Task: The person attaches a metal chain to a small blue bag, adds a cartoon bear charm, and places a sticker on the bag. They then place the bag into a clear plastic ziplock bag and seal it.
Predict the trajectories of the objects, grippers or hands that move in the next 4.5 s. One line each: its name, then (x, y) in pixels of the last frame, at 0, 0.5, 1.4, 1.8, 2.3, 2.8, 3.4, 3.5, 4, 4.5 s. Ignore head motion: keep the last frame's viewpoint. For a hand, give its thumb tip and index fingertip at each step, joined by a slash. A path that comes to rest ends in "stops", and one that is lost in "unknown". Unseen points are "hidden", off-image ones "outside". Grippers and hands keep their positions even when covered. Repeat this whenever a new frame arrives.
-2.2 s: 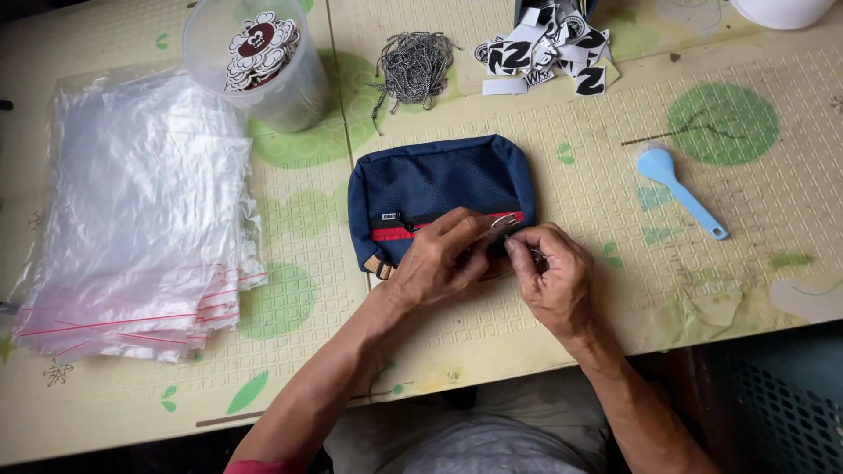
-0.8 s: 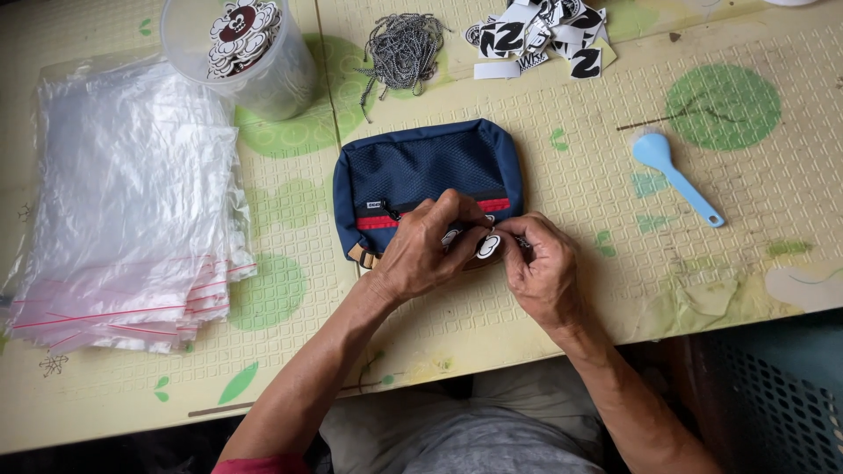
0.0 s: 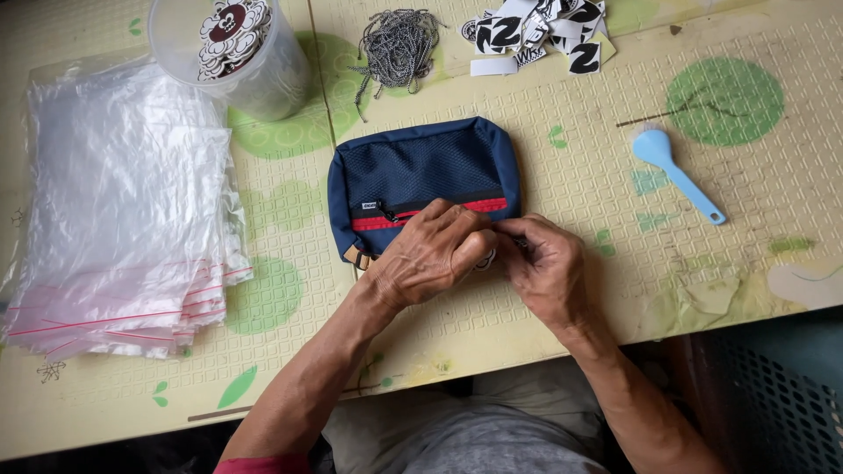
cartoon bear and crossbones tag: (483, 255) (475, 247) (460, 245) (463, 240) (468, 244) (466, 247) stops
short metal chain: (490, 233) (489, 236) (483, 238) (484, 236) (484, 238) (490, 255) (490, 258) (490, 256) (486, 250) (484, 247)
left hand: (487, 243)/(487, 239) (479, 256)/(478, 251) (475, 284)/(476, 227) (469, 275)/(487, 219) (482, 262)/(491, 235) (479, 250)/(484, 238) (480, 246)/(481, 244) (480, 248)/(480, 245) (474, 242)/(473, 244) (477, 239)/(476, 241)
right hand: (495, 230)/(489, 229) (492, 239)/(484, 238) (489, 242)/(487, 238) (490, 236)/(488, 238) (491, 233)/(488, 238) (504, 252)/(498, 243) (507, 258)/(496, 254) (511, 254)/(498, 255) (504, 255)/(491, 242) (490, 250)/(493, 247)

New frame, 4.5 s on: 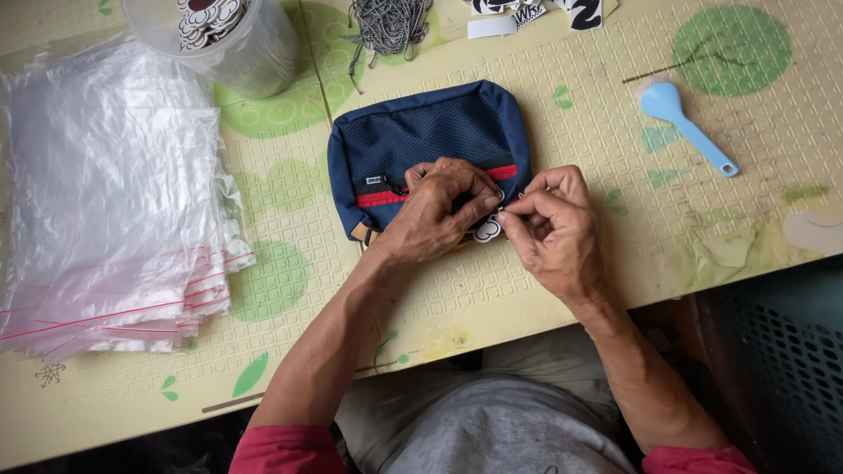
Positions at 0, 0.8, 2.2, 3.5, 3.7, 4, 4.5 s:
left hand: (494, 201)/(493, 205) (486, 217)/(494, 210) (485, 221)/(486, 220) (481, 205)/(482, 207) (483, 204)/(484, 207) (483, 197)/(486, 191) (503, 207)/(484, 178)
right hand: (505, 215)/(509, 212) (497, 221)/(501, 218) (493, 222)/(499, 218) (504, 208)/(511, 211) (502, 203)/(508, 206) (508, 224)/(519, 219) (511, 228)/(515, 231)

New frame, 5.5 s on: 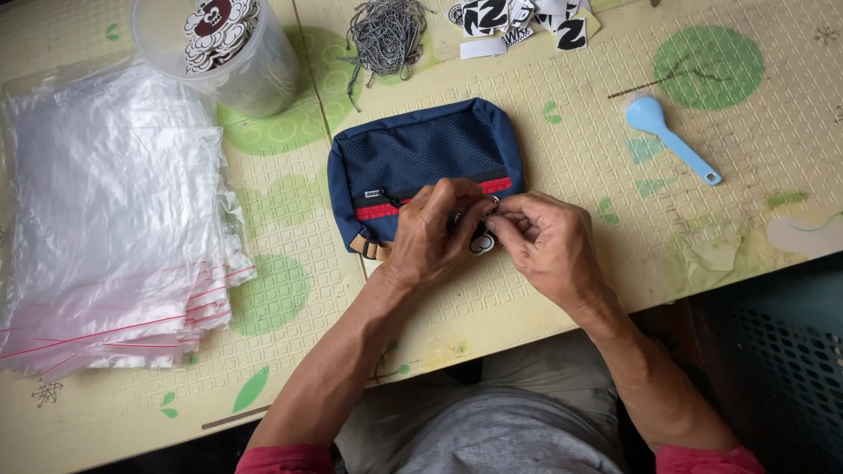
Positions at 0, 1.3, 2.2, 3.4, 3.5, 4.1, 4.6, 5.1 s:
short metal chain: (490, 215) (496, 212) (498, 238) stops
left hand: (488, 205)/(479, 195) (494, 229)/(492, 223) (491, 228)/(491, 223) (497, 232)/(492, 228) (498, 231)/(493, 229) (492, 230)/(492, 230) (489, 233)/(487, 233) (493, 232)/(491, 228)
right hand: (491, 214)/(493, 213) (501, 209)/(503, 204) (502, 242)/(491, 250) (498, 239)/(487, 251) (505, 240)/(495, 247) (506, 228)/(499, 233) (504, 224)/(500, 224) (510, 225)/(506, 229)

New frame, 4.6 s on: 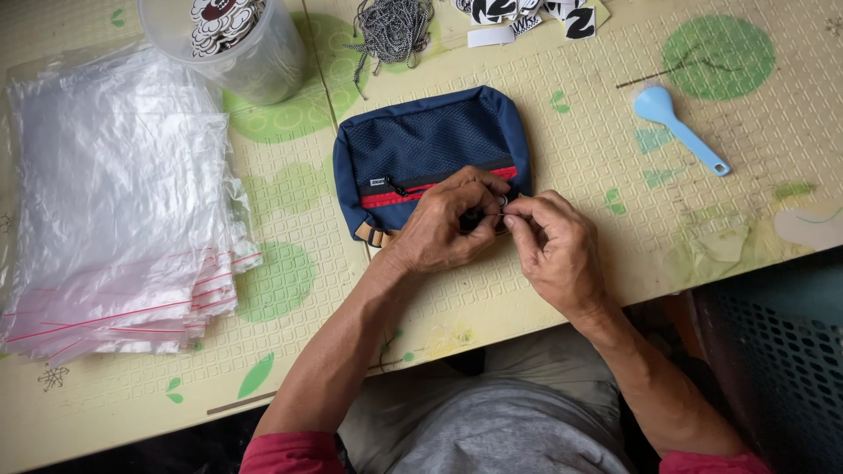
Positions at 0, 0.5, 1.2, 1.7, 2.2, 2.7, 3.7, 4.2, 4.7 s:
cartoon bear and crossbones tag: (476, 219) (478, 220) (489, 227) (483, 214) (474, 204) (473, 205) (498, 173) (481, 181) (481, 181)
left hand: (496, 220)/(494, 220) (500, 219)/(498, 215) (499, 214)/(500, 212) (482, 194)/(478, 187) (460, 169)/(443, 161) (459, 194)/(449, 174) (368, 175)/(359, 167) (380, 146)/(348, 162) (376, 135)/(343, 158)
right hand: (511, 211)/(507, 211) (517, 213)/(512, 217) (519, 217)/(517, 220) (511, 226)/(513, 229) (494, 235)/(505, 215) (493, 241)/(506, 184) (490, 202)/(499, 162) (525, 158)/(530, 138) (530, 31)/(531, 24)

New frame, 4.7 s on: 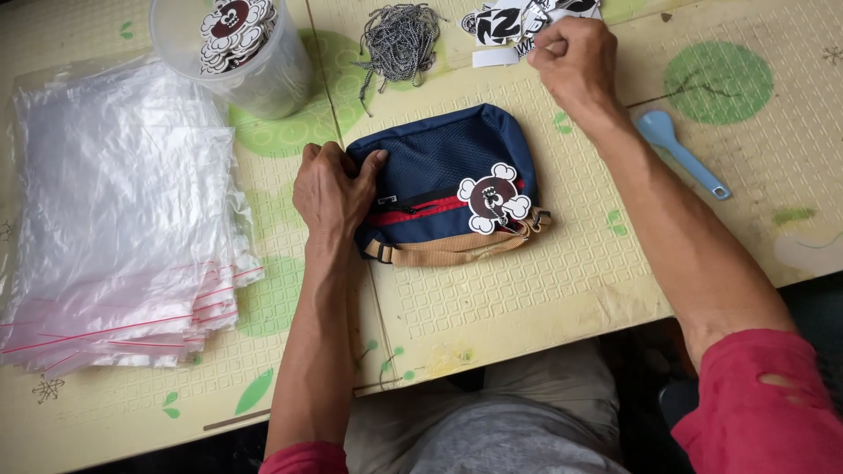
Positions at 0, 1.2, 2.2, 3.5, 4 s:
white NAWRI sticker: (497, 57) (431, 159) (425, 153) (442, 160) (413, 157)
left hand: (382, 152)/(348, 173) (407, 154)/(398, 145) (403, 163)/(408, 154) (439, 187)/(428, 155) (413, 160)/(398, 127)
right hand: (534, 54)/(536, 47) (421, 171)/(426, 164) (440, 141)/(439, 128) (453, 144)/(453, 137) (431, 176)/(437, 146)

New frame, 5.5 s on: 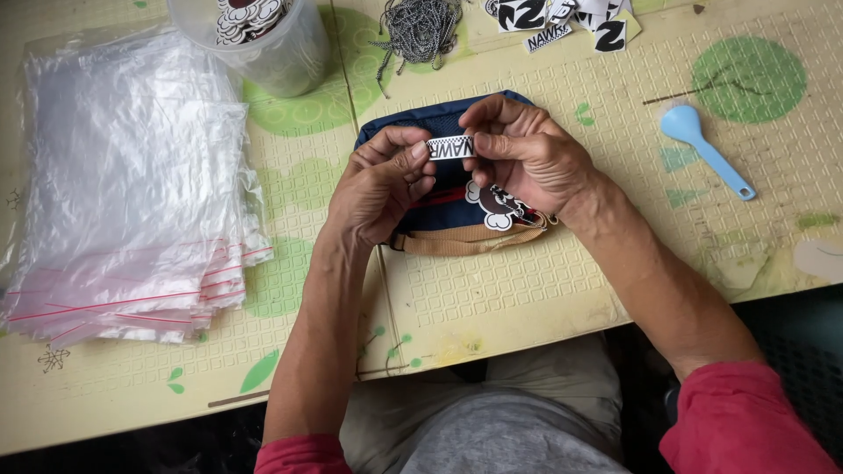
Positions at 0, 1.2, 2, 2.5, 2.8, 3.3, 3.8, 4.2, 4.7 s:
navy blue pouch with red stripe: (454, 175) (454, 171) (471, 171) (476, 175) (479, 176) (522, 193) stops
white NAWRI sticker: (449, 147) (431, 172) (496, 190) stops
clear ziplock bag: (134, 179) (134, 179) (134, 179) (134, 179) (134, 179) (140, 198) (143, 230) (244, 215) (297, 208)
left hand: (424, 147)/(426, 139) (368, 153)/(365, 129) (379, 146)/(379, 127) (359, 146)/(344, 128) (182, 172)/(166, 152) (131, 201)/(126, 207) (77, 196)/(106, 222) (203, 188)/(220, 197) (376, 223)/(356, 223)
right hand: (472, 140)/(465, 123) (449, 161)/(445, 156) (540, 136)/(526, 108) (538, 139)/(537, 118) (541, 144)/(541, 119) (593, 169)/(583, 143) stops

